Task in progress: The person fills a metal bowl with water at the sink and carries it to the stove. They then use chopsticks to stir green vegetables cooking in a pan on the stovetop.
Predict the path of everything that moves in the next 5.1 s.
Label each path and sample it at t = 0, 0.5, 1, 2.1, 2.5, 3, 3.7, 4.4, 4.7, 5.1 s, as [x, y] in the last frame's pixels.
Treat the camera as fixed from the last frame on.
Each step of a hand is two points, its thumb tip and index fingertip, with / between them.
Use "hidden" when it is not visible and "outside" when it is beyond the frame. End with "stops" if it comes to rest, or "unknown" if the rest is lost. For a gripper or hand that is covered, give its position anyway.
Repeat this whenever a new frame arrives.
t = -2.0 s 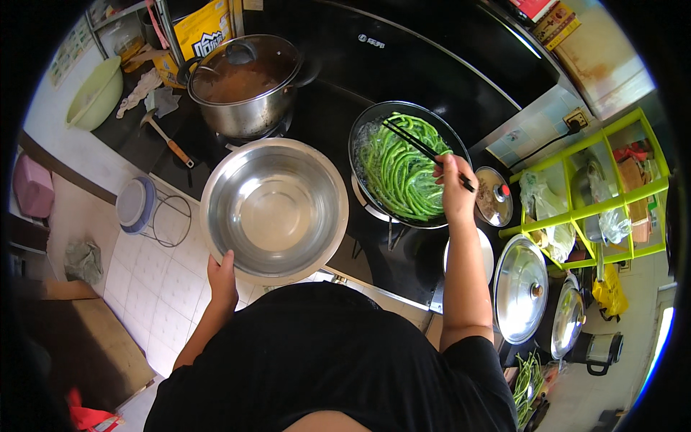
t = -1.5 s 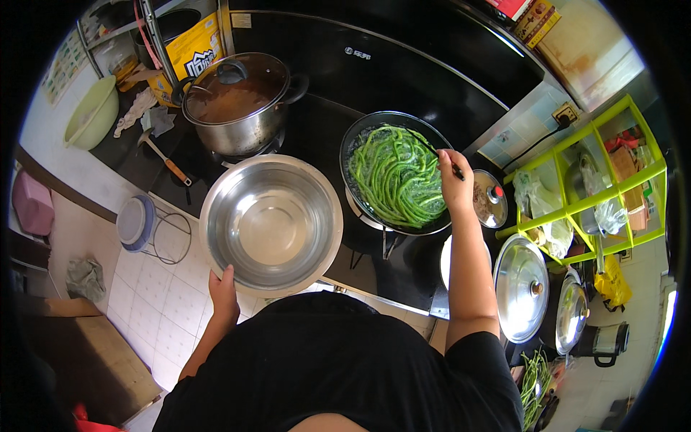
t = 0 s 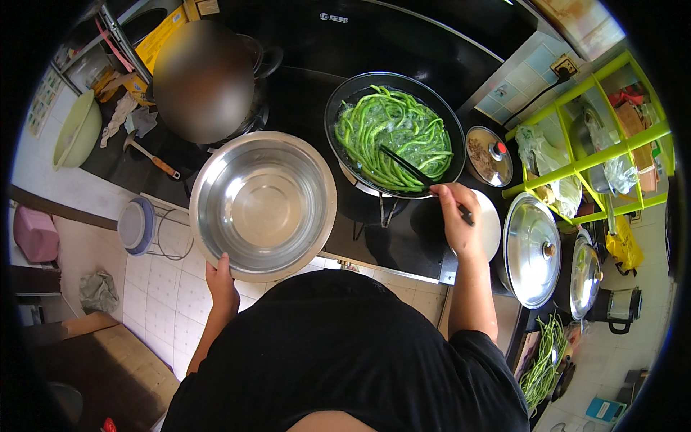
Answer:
pair of black chopsticks: [425, 181] [468, 200] [475, 199] [462, 185] [468, 196] [464, 197] stops
right hand: [445, 190]/[441, 191] [485, 198]/[477, 202] [497, 197]/[485, 203] [477, 189]/[470, 190] [486, 197]/[478, 200] [485, 202]/[478, 205] [484, 201]/[475, 204] [481, 200]/[471, 204] [475, 197]/[466, 202] [476, 198]/[467, 203]

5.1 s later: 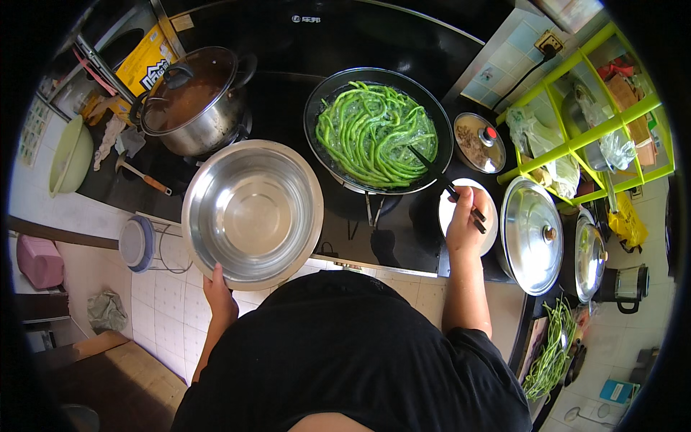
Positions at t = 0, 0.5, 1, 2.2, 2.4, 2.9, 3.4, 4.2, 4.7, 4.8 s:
pair of black chopsticks: [447, 186] [447, 187] [446, 186] [445, 186] [446, 186] [444, 185] [444, 185] [436, 206] [428, 184] [437, 190]
right hand: [464, 188]/[456, 193] [464, 187]/[457, 194] [463, 188]/[455, 194] [461, 186]/[454, 193] [462, 184]/[454, 191] [458, 183]/[451, 190] [457, 183]/[450, 188] [467, 197]/[457, 206] [443, 175]/[437, 180] [456, 176]/[448, 183]

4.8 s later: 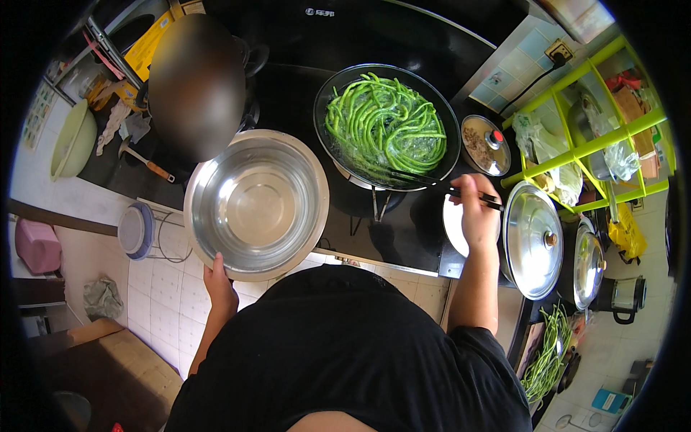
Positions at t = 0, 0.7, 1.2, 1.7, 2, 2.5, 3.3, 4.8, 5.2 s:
pair of black chopsticks: [445, 189] [465, 201] [419, 201] [428, 192] [447, 194] [435, 177] [421, 155] [437, 130] [425, 158]
right hand: [464, 176]/[456, 183] [484, 196]/[472, 201] [419, 211]/[428, 212] [432, 200]/[436, 200] [471, 192]/[460, 200] [460, 181]/[449, 187] [427, 160]/[429, 161] [449, 130]/[446, 129] [441, 162]/[434, 160]

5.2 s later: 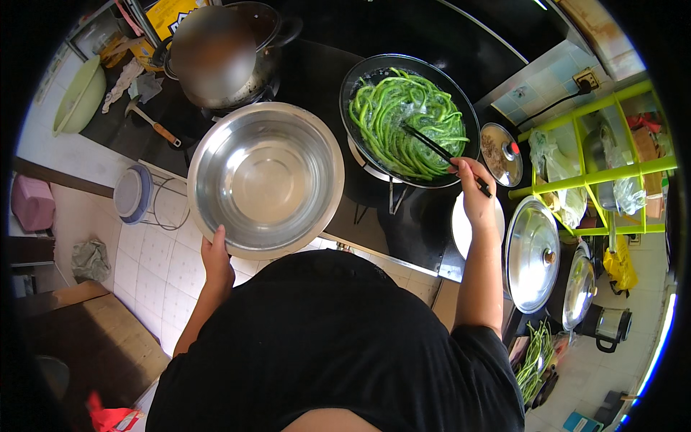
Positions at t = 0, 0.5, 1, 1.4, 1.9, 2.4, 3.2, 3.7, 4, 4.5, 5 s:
pair of black chopsticks: [446, 158] [426, 174] [441, 167] [432, 169] [434, 181] [435, 191] [339, 219] [354, 241] [404, 259] [460, 284] [480, 303]
left hand: [218, 227]/[222, 220] [218, 227]/[221, 220] [219, 227]/[222, 219] [217, 226]/[221, 219] [213, 226]/[213, 224] [214, 227]/[216, 222] [222, 237]/[229, 242] [233, 249]/[238, 252] [238, 253]/[240, 253] [341, 319]/[355, 311] outside
right hand: [461, 164]/[454, 161] [443, 187]/[439, 184] [464, 172]/[455, 170] [449, 177]/[443, 174] [460, 197]/[452, 196] [461, 233]/[454, 224] [358, 257]/[359, 251] [368, 280]/[368, 271] [412, 298]/[415, 288] [468, 326]/[466, 311] [484, 342]/[481, 327]

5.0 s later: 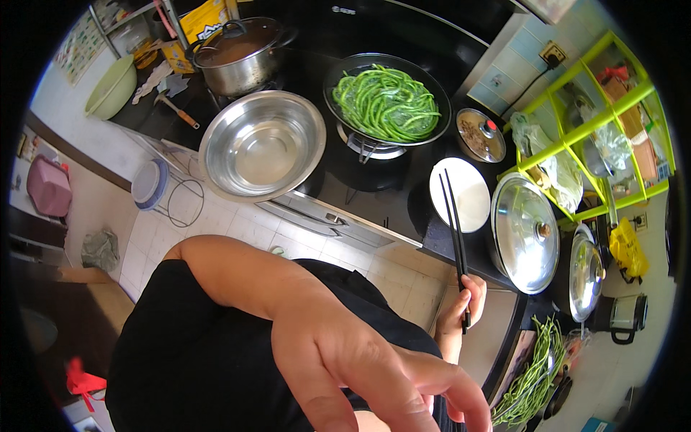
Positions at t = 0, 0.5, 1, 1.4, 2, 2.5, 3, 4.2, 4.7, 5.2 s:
pair of black chopsticks: [457, 247] [458, 251] [455, 196] [408, 148] [358, 102] [430, 105] [453, 130] [416, 110] [439, 101] [358, 111]
bunch of cooked long green beans: [387, 104] [387, 104] [387, 104] [387, 104] [384, 95] [401, 110] [400, 110] [383, 107] [382, 106] [381, 95]
left hand: outside [392, 400]/[456, 402] [311, 230]/[331, 222] [262, 181]/[283, 181] [271, 183]/[288, 180] [292, 191]/[307, 187] [303, 196]/[318, 192] [283, 196]/[298, 193] [282, 199]/[297, 196] [288, 197]/[303, 194]
right hand: [466, 291]/[463, 278] [468, 290]/[463, 281] [471, 212]/[468, 210] [417, 148]/[416, 151] [365, 108]/[362, 105] [444, 107]/[441, 106] [472, 137]/[465, 136] [418, 107]/[416, 109] [445, 89]/[441, 95] [360, 121]/[357, 118]

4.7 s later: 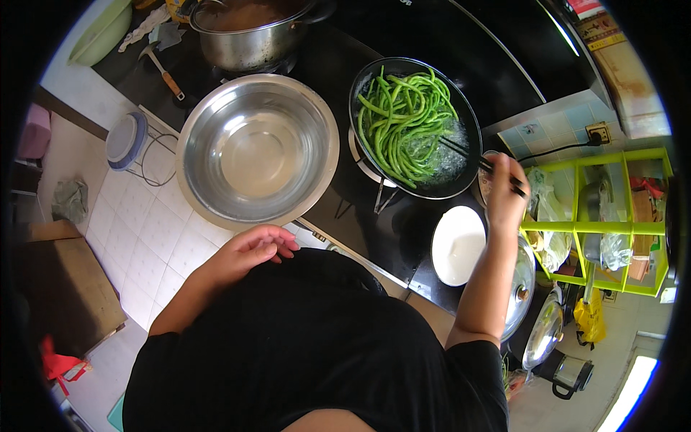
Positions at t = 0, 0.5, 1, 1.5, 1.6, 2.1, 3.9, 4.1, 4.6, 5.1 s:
pair of black chopsticks: [483, 164] [389, 151] [449, 147] [490, 181] [493, 187] [505, 212] [467, 175] [478, 198] [468, 209] [442, 166]
bunch of cooked long green beans: [405, 123] [411, 116] [426, 131] [431, 137] [432, 138] [432, 140] [408, 130] [415, 139] [410, 136] [415, 113]
left hand: [276, 247]/[293, 239] [284, 244]/[300, 236] [280, 243]/[296, 237] [287, 238]/[303, 234] [290, 238]/[305, 234] [293, 237]/[309, 233] [283, 245]/[299, 239] [291, 243]/[307, 238] [284, 244]/[300, 238] [278, 245]/[295, 237]
right hand: [496, 156]/[487, 157] [389, 166]/[386, 161] [451, 158]/[451, 154] [502, 191]/[498, 185] [506, 198]/[502, 194] [513, 220]/[508, 217] [484, 183]/[474, 184] [496, 213]/[488, 211] [473, 218]/[468, 216] [447, 177]/[447, 172]

